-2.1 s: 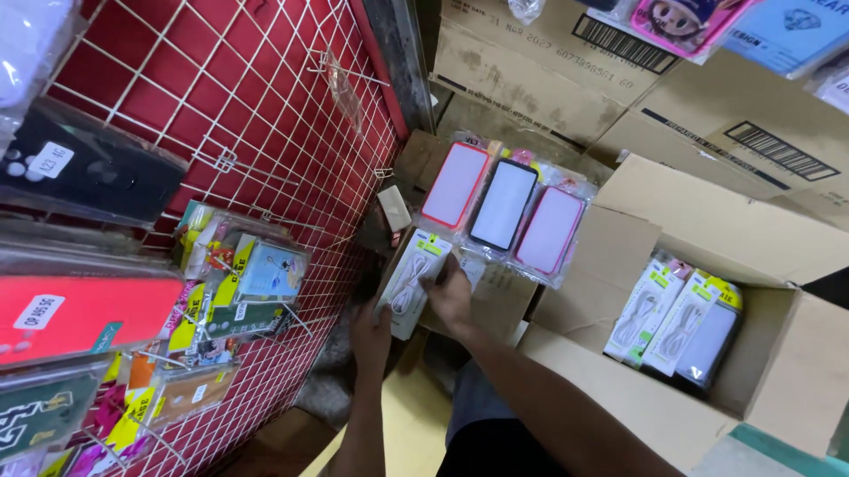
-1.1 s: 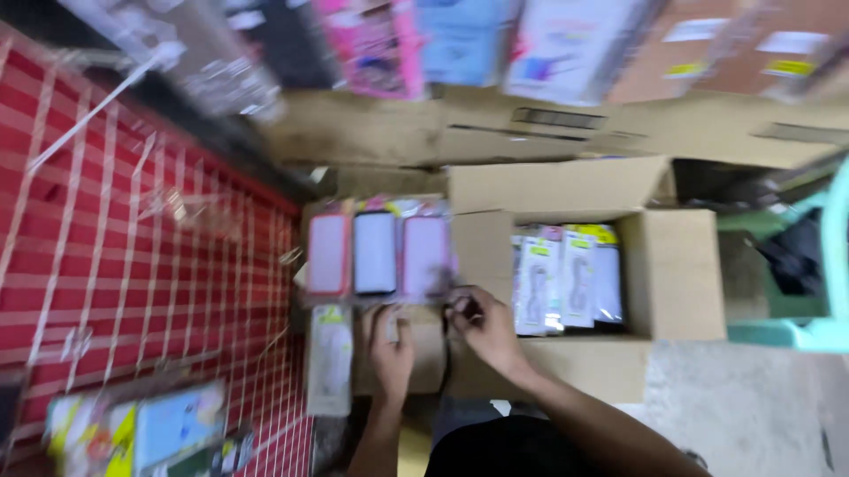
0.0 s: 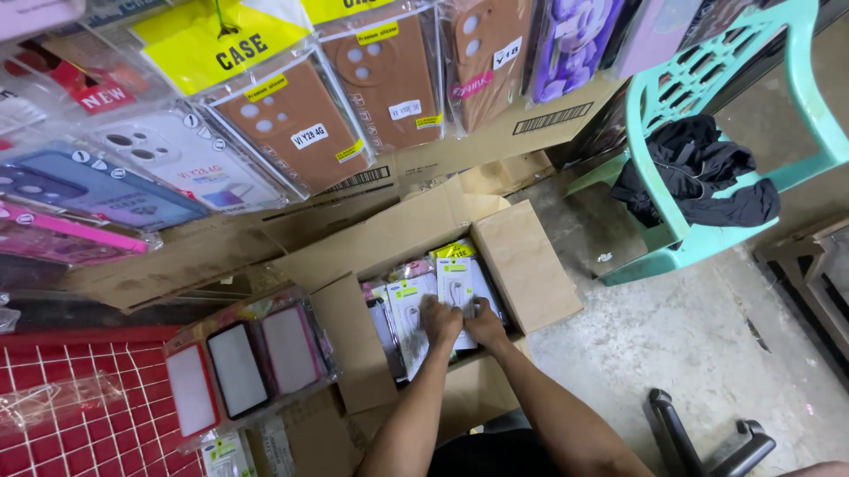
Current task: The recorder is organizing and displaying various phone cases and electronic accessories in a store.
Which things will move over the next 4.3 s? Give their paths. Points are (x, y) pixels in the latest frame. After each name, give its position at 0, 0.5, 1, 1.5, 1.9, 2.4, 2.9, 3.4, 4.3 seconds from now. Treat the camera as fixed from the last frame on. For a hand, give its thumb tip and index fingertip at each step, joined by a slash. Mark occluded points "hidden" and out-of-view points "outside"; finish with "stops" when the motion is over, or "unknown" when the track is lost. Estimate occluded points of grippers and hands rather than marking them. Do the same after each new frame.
white cable pack: (458, 294) (469, 292) (456, 302) (444, 312) (448, 318) (453, 349) (453, 357) stops
left hand: (455, 308)/(435, 299) (461, 307)/(447, 294) (445, 336)/(438, 312) (470, 379)/(448, 340) (482, 394)/(452, 351) (453, 409)/(434, 358) (467, 412)/(436, 362) (463, 381)/(427, 352) (452, 360)/(415, 340)
right hand: (460, 318)/(479, 299) (473, 316)/(477, 290) (470, 315)/(468, 292) (460, 305)/(443, 286) (468, 314)/(431, 295) (474, 321)/(432, 290) (500, 297)/(430, 294) (487, 323)/(419, 321) (489, 329)/(445, 321)

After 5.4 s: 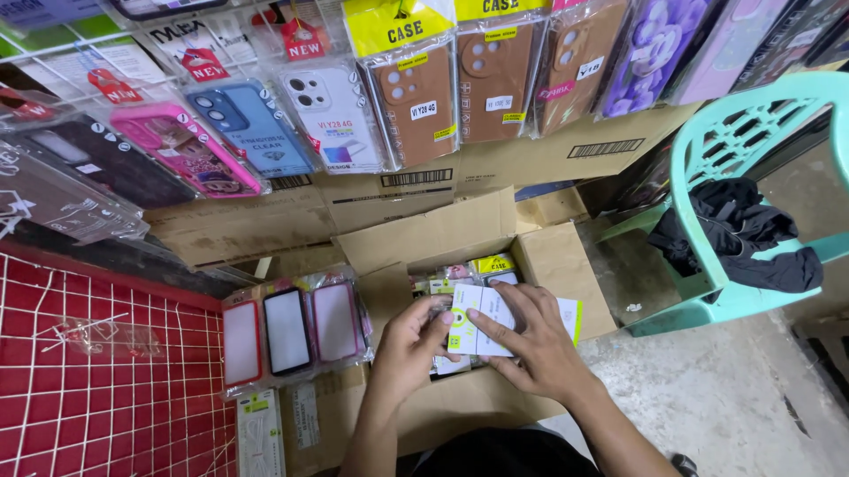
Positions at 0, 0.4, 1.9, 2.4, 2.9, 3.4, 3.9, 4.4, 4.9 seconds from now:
white cable pack: (511, 322) (508, 325) (493, 337) (484, 322) (417, 347) (288, 447) (259, 447) (262, 439) (261, 436)
left hand: (449, 315)/(457, 303) (447, 316)/(459, 302) (485, 299)/(489, 278) (446, 321)/(439, 300) (397, 390)/(397, 373) outside outside outside/(246, 474) (245, 468)/(233, 464)
right hand: (487, 361)/(470, 314) (483, 360)/(473, 319) (514, 294)/(481, 296) (485, 313)/(481, 283) (412, 338)/(411, 308) (282, 439)/(280, 414) (255, 447)/(256, 411) (264, 434)/(272, 393) (307, 431)/(303, 398)

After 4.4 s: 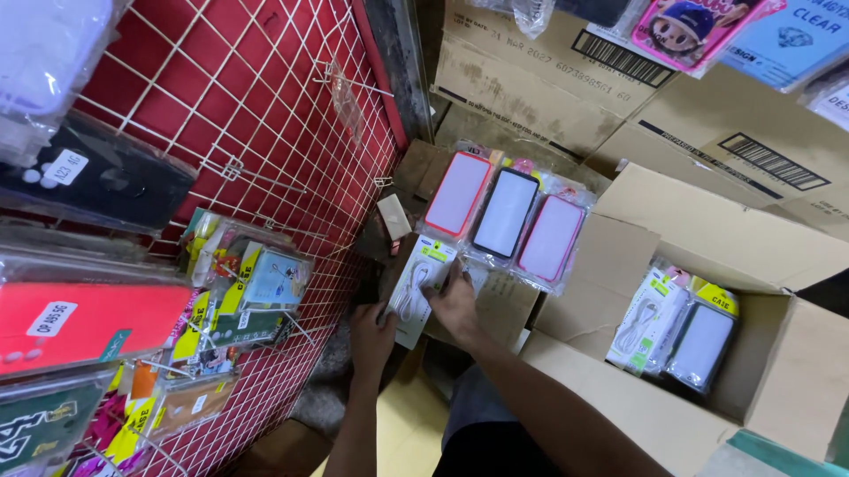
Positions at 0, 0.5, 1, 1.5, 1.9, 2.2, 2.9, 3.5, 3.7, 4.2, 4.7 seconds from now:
white cable pack: (418, 289) (440, 292) stops
dark green-rimmed phone case: (702, 346) (702, 346) (702, 346) (702, 346) (695, 364) (768, 383) outside outside outside outside outside
clear bag with yellow CASE header: (704, 335) (704, 335) (704, 335) (704, 335) (698, 354) (772, 375) outside outside outside outside outside
left hand: (392, 313)/(385, 302) (408, 306)/(402, 295) (640, 352)/(650, 341) (660, 387)/(664, 379) (649, 384)/(651, 376) (721, 411)/(731, 383) (788, 425)/(809, 421) (806, 456)/(818, 446) (781, 425)/(777, 409) (734, 400)/(722, 403) (738, 406)/(741, 406)
right hand: (425, 288)/(451, 261) (477, 323)/(491, 295) (678, 377)/(693, 367) (655, 382)/(706, 380) (671, 380)/(695, 383) (737, 388)/(724, 375) outside/(800, 384) outside outside/(829, 362) outside/(822, 374) outside/(839, 377)

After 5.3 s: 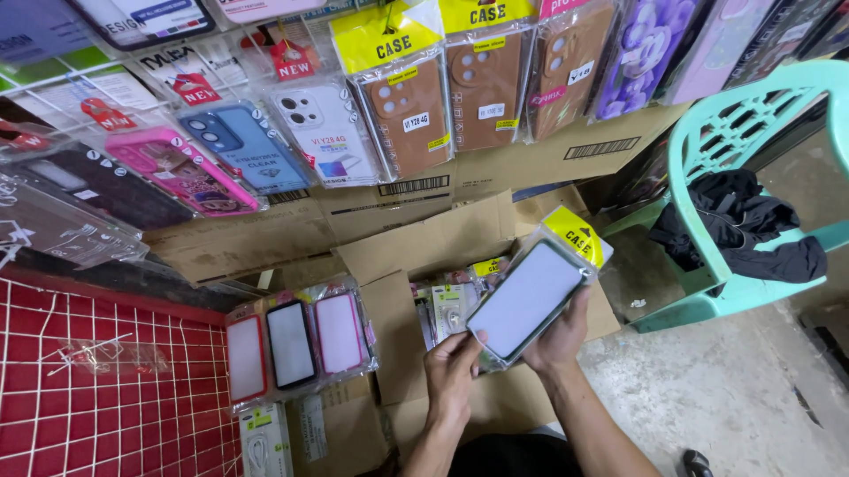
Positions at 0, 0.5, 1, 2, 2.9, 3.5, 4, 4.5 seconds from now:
dark green-rimmed phone case: (527, 301) (505, 326) (443, 363) (515, 301) (407, 358) (334, 334) (326, 329) (333, 332)
clear bag with yellow CASE header: (537, 288) (551, 265) (555, 267) (524, 289) (408, 346) (331, 324) (324, 320) (331, 323)
left hand: (481, 334)/(483, 331) (462, 349)/(464, 345) (396, 378)/(397, 372) (474, 323)/(443, 297) (394, 404)/(388, 395) (330, 377)/(314, 379) (322, 369)/(306, 367) (383, 353)/(376, 346)
right hand: (593, 289)/(525, 255) (592, 262)/(553, 235) (589, 253)/(569, 240) (540, 288)/(531, 267) (415, 328)/(412, 305) (335, 308)/(345, 292) (338, 305)/(338, 279) (431, 295)/(428, 284)

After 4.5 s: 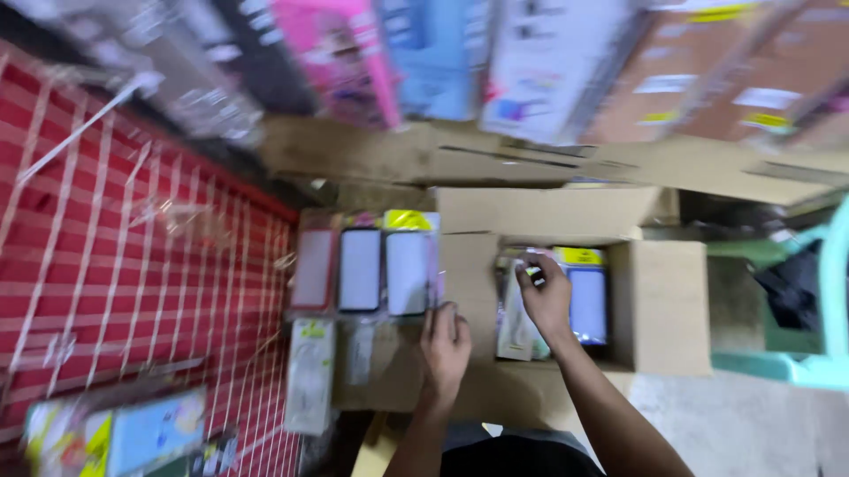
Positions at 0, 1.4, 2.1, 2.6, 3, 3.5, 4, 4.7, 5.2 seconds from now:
blue-rimmed phone case: (586, 305) (580, 292) (584, 317) (638, 305) (637, 312) (631, 301) (595, 328) (543, 374) (574, 289)
clear bag with yellow CASE header: (585, 294) (588, 279) (598, 308) (663, 301) (661, 310) (659, 298) (659, 294) (652, 282) (624, 290)
left hand: (457, 315)/(452, 305) (573, 294)/(564, 292) (574, 310)/(568, 304) (605, 380)/(615, 370) (586, 391)/(594, 377) (567, 340)/(564, 331) (538, 369)/(537, 361) (511, 386)/(510, 374) (536, 314)/(532, 283)
right hand: (520, 269)/(520, 256) (582, 318)/(575, 316) (602, 322)/(583, 306) (667, 306)/(618, 284) (683, 290)/(624, 265) (707, 308)/(643, 266) (720, 296)/(657, 256) (664, 271)/(649, 261) (633, 290)/(616, 260)

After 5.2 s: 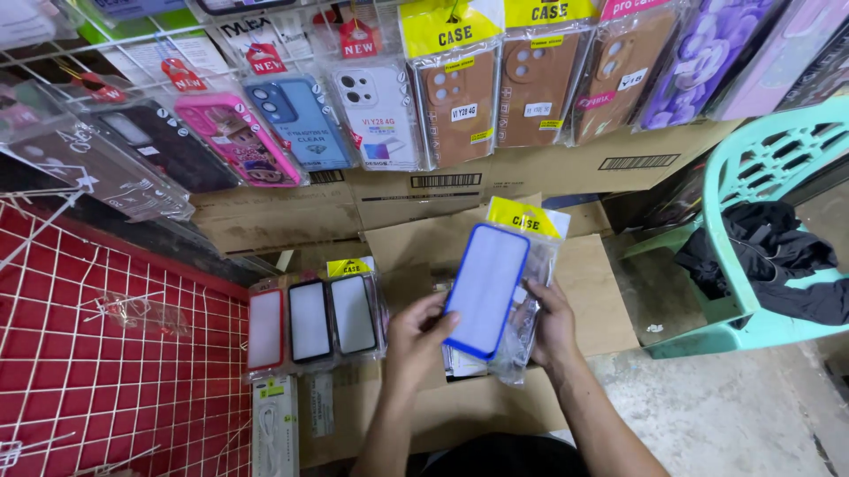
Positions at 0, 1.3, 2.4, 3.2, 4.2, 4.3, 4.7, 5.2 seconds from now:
blue-rimmed phone case: (486, 290) (475, 306) (350, 447) (331, 417) (331, 425) (331, 425) (331, 425) hidden
clear bag with yellow CASE header: (523, 281) (479, 296) (348, 437) (329, 408) (331, 417) (331, 417) (331, 417) hidden
left hand: (458, 317)/(452, 293) (451, 364)/(426, 327) outside (326, 473)/(321, 474) (410, 394)/(405, 394) (442, 361)/(437, 359) (533, 318)/(530, 300) (533, 295)/(509, 270)
right hand: (535, 281)/(520, 260) (486, 299)/(485, 276) (351, 445)/(349, 431) (332, 415)/(346, 414) (461, 343)/(462, 345) (492, 335)/(494, 338) (539, 335)/(555, 316) (541, 330)/(541, 335)

